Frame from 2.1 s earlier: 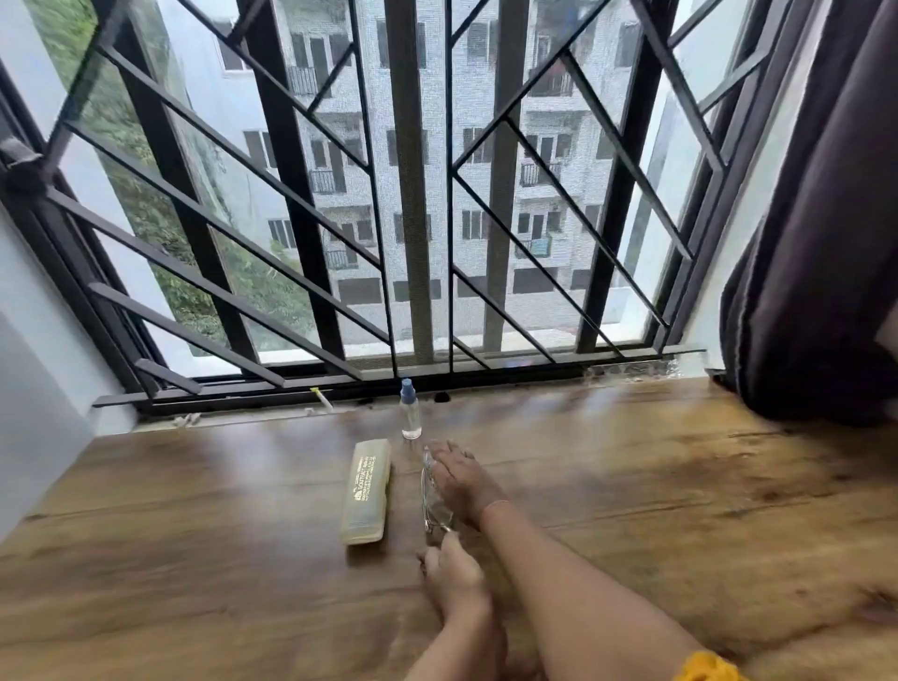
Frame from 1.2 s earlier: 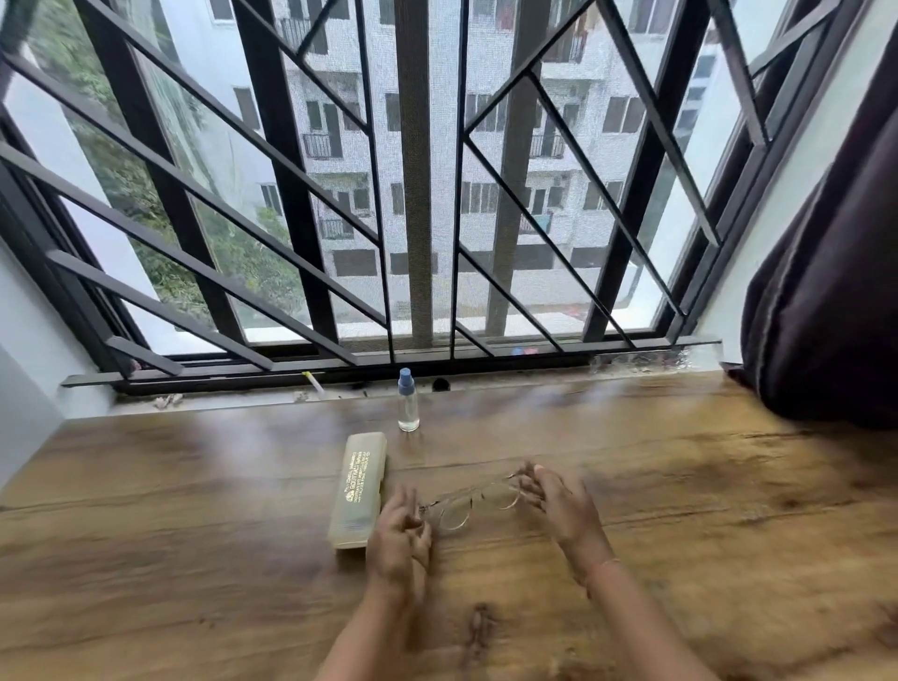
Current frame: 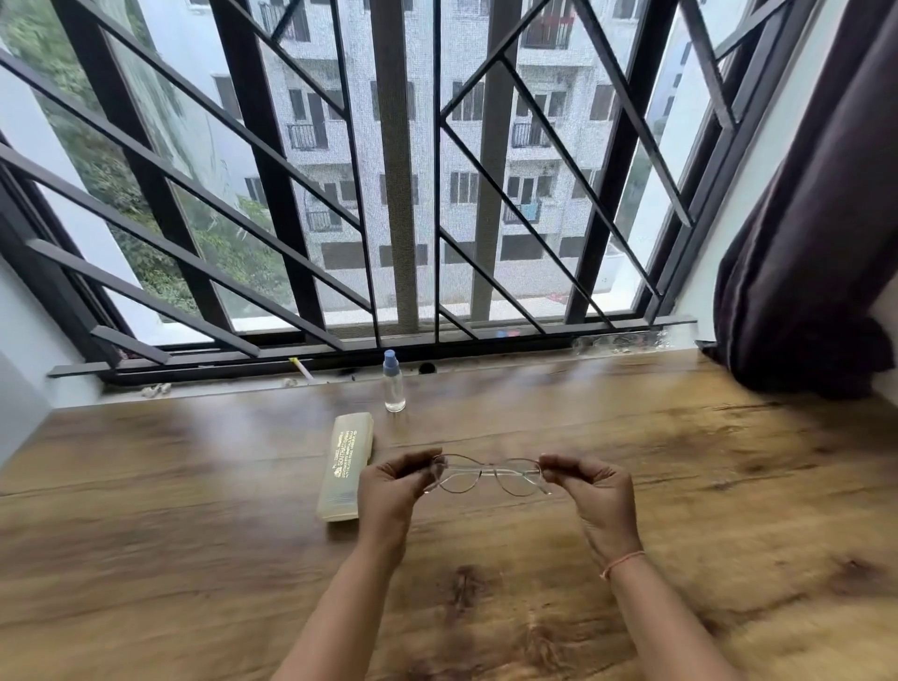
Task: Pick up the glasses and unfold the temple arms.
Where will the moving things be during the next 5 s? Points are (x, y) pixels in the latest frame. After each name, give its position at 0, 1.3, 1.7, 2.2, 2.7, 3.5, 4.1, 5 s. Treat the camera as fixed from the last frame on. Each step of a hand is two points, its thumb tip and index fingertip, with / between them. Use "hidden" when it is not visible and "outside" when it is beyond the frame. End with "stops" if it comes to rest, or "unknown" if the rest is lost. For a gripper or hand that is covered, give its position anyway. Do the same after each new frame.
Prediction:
thin wire-frame glasses: (488, 475) (502, 479) (493, 479) (496, 472) (478, 477) (488, 461) (484, 463) (510, 472)
left hand: (441, 468)/(440, 451) (477, 471)/(477, 472) (474, 469)/(483, 464) (438, 444)/(437, 420) (441, 451)/(443, 432) (426, 437)/(421, 416) (427, 434)/(422, 415) (520, 462)/(479, 428)
right hand: (545, 476)/(544, 461) (547, 458)/(534, 442) (540, 469)/(531, 453) (549, 465)/(540, 450) (493, 473)/(479, 466) (554, 420)/(561, 404) (553, 457)/(554, 436) (542, 461)/(545, 449)

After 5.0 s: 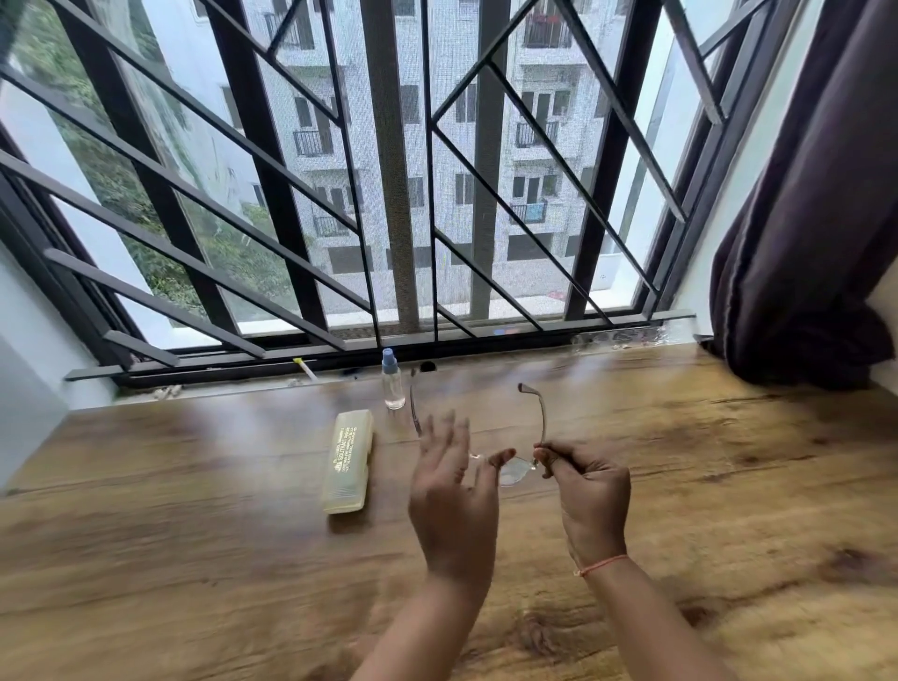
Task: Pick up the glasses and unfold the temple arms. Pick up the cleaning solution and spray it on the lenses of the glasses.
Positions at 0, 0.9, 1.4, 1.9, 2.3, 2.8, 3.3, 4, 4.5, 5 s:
thin wire-frame glasses: (502, 463) (497, 419) (498, 460) (495, 476) (500, 473) (497, 477) (491, 455) (496, 453) (501, 441) (501, 441)
left hand: (509, 452)/(470, 420) (475, 452)/(486, 428) (434, 439)/(440, 419) (424, 432)/(429, 410) (423, 431)/(433, 426) (420, 452)/(436, 431) (434, 447)/(459, 428) (462, 446)/(469, 431) (407, 423)/(417, 415) (402, 401)/(404, 377)
right hand: (534, 453)/(535, 440) (506, 463)/(510, 445) (561, 444)/(567, 424) (558, 440)/(558, 431) (564, 439)/(552, 428) (559, 442)/(553, 429) (538, 429)/(543, 416) (537, 440)/(541, 428) (483, 392)/(491, 387) (399, 389)/(388, 384)

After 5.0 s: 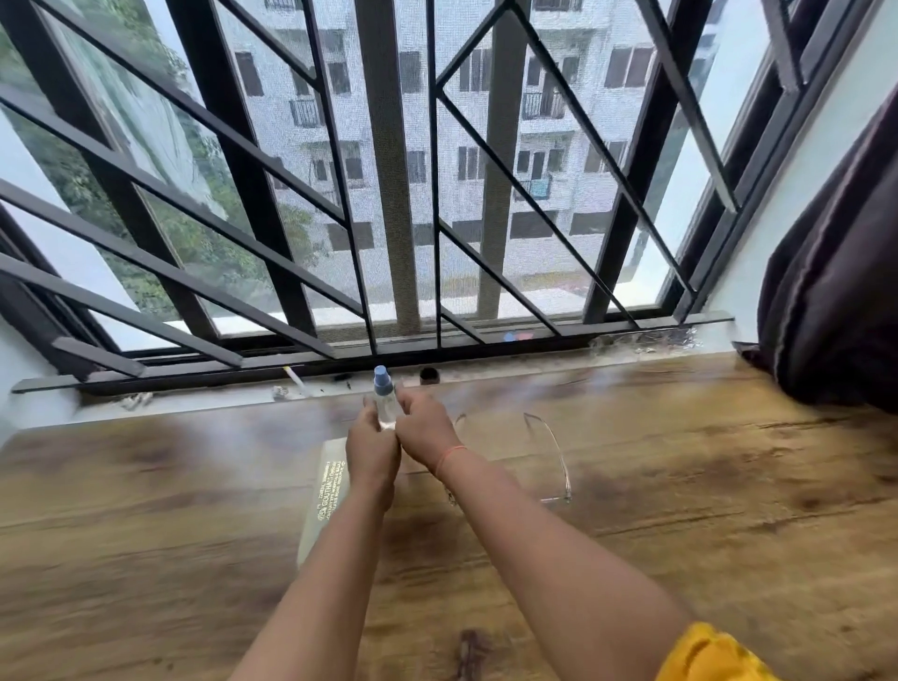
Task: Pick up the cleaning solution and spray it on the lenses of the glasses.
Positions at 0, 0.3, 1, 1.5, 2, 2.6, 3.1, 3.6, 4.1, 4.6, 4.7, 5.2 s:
thin wire-frame glasses: (540, 484) (540, 484) (540, 484) (540, 484) (540, 484) (513, 501) (546, 291) (549, 308) (553, 337) (552, 347) (552, 347) (571, 262)
small clear spray bottle with blue top: (386, 397) (417, 386) (646, 488) (642, 499) (642, 499) (642, 499) (642, 499) (642, 499) (674, 492) (782, 534) (784, 542) outside
left hand: (398, 429)/(402, 399) (429, 428)/(434, 373) (626, 559)/(651, 492) (610, 541)/(661, 516) (404, 505)/(445, 456) (432, 475)/(450, 458) (436, 279)/(443, 258) (445, 291)/(448, 277) (440, 313)/(443, 298) (440, 321)/(441, 307) (440, 321)/(442, 306) (445, 247)/(447, 232)
right hand: (395, 415)/(382, 407) (419, 402)/(411, 387) (662, 514)/(650, 471) (666, 510)/(654, 480) (548, 503)/(549, 441) (569, 473)/(551, 474) (615, 297)/(599, 257) (619, 520)/(683, 466) (660, 493)/(671, 424) (725, 486)/(675, 408) (729, 504)/(687, 384) (774, 342)/outside

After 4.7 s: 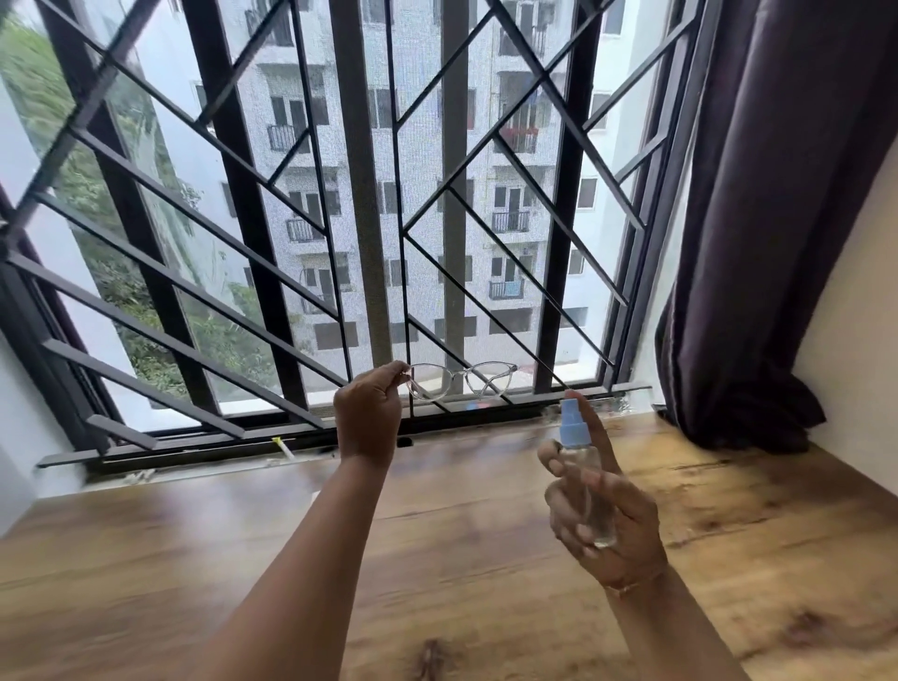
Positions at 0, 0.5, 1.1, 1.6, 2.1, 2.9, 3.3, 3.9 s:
thin wire-frame glasses: (460, 378) (462, 330) (464, 324) (461, 324) (464, 325) (450, 343) (452, 351) (454, 364)
small clear spray bottle with blue top: (585, 475) (555, 359) (552, 366) (588, 371) (525, 390) (600, 467) (618, 532) (614, 540)
left hand: (403, 378)/(404, 367) (404, 328)/(406, 320) (405, 320)/(407, 311) (402, 318)/(401, 308) (405, 321)/(405, 310) (391, 338)/(392, 328) (393, 347)/(393, 337) (397, 361)/(397, 353)
right hand: (559, 459)/(543, 399) (548, 360)/(568, 279) (546, 376)/(568, 293) (580, 382)/(600, 306) (518, 394)/(533, 318) (575, 477)/(588, 447) (598, 542)/(609, 511) (537, 439)/(557, 412)

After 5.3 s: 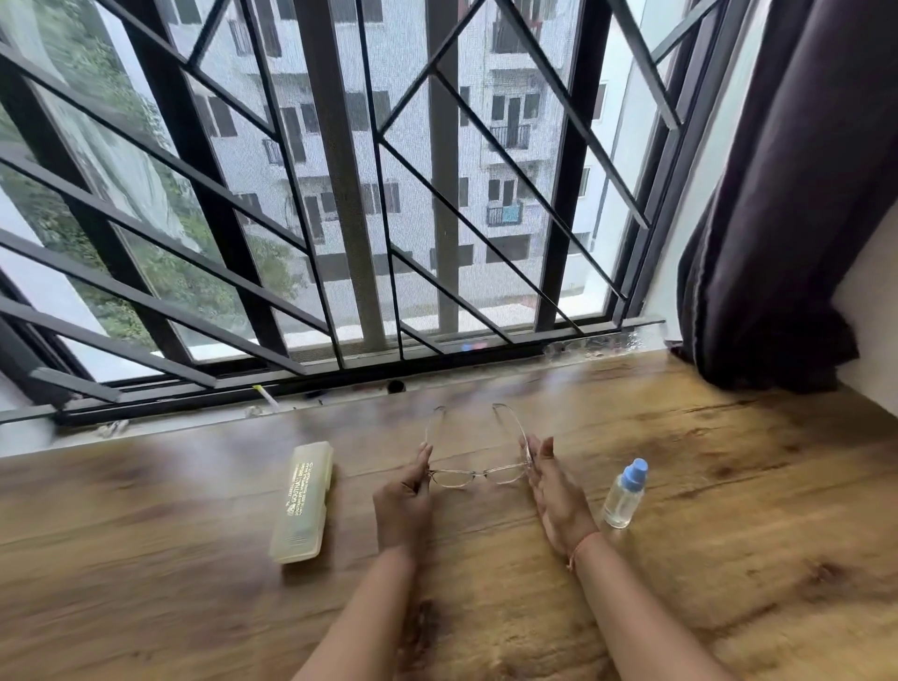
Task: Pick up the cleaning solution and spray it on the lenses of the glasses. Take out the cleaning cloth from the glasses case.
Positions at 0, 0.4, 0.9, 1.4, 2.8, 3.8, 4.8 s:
pale yellow plastic glasses case: (303, 501) (303, 501) (303, 501) (303, 501) (356, 634) (359, 617) (321, 616)
light green cleaning cloth: hidden hidden hidden hidden (364, 639) hidden (439, 603)
left hand: (421, 473)/(423, 447) (420, 479)/(425, 445) (409, 501)/(402, 456) (336, 529)/(236, 527) outside/(238, 563) outside/(239, 567) (306, 674)/(260, 574)
right hand: (544, 438)/(520, 437) (540, 445)/(519, 440) (526, 445)/(522, 441) (468, 519)/(492, 463) (378, 597)/(387, 579) (326, 643)/(353, 622) (437, 571)/(413, 566)

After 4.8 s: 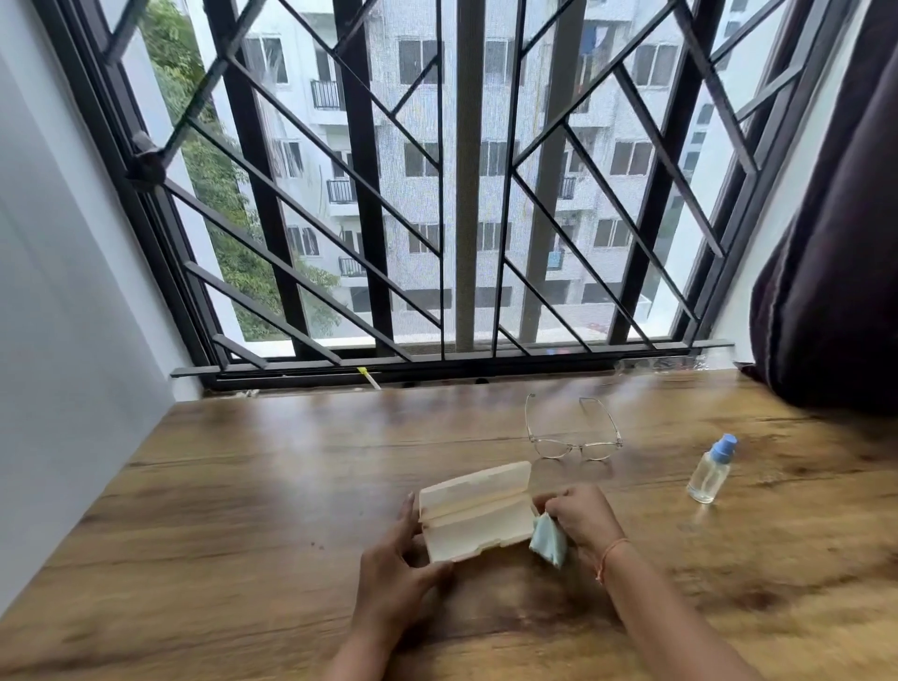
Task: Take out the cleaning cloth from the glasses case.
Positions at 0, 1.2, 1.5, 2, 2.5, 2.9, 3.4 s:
pale yellow plastic glasses case: (477, 513) (381, 468) (381, 468) (376, 470) stops
light green cleaning cloth: (549, 539) (425, 456) (425, 454) (488, 445) (574, 424) (588, 399) (592, 383)
left hand: (452, 567)/(417, 486) (424, 525)/(349, 499) (422, 520)/(348, 502) unknown
right hand: (547, 514)/(527, 506) (429, 437)/(403, 433) (435, 434)/(403, 426) (504, 432)/(483, 406) (592, 404)/(576, 380) (607, 390)/(599, 360) (611, 372)/(613, 353)

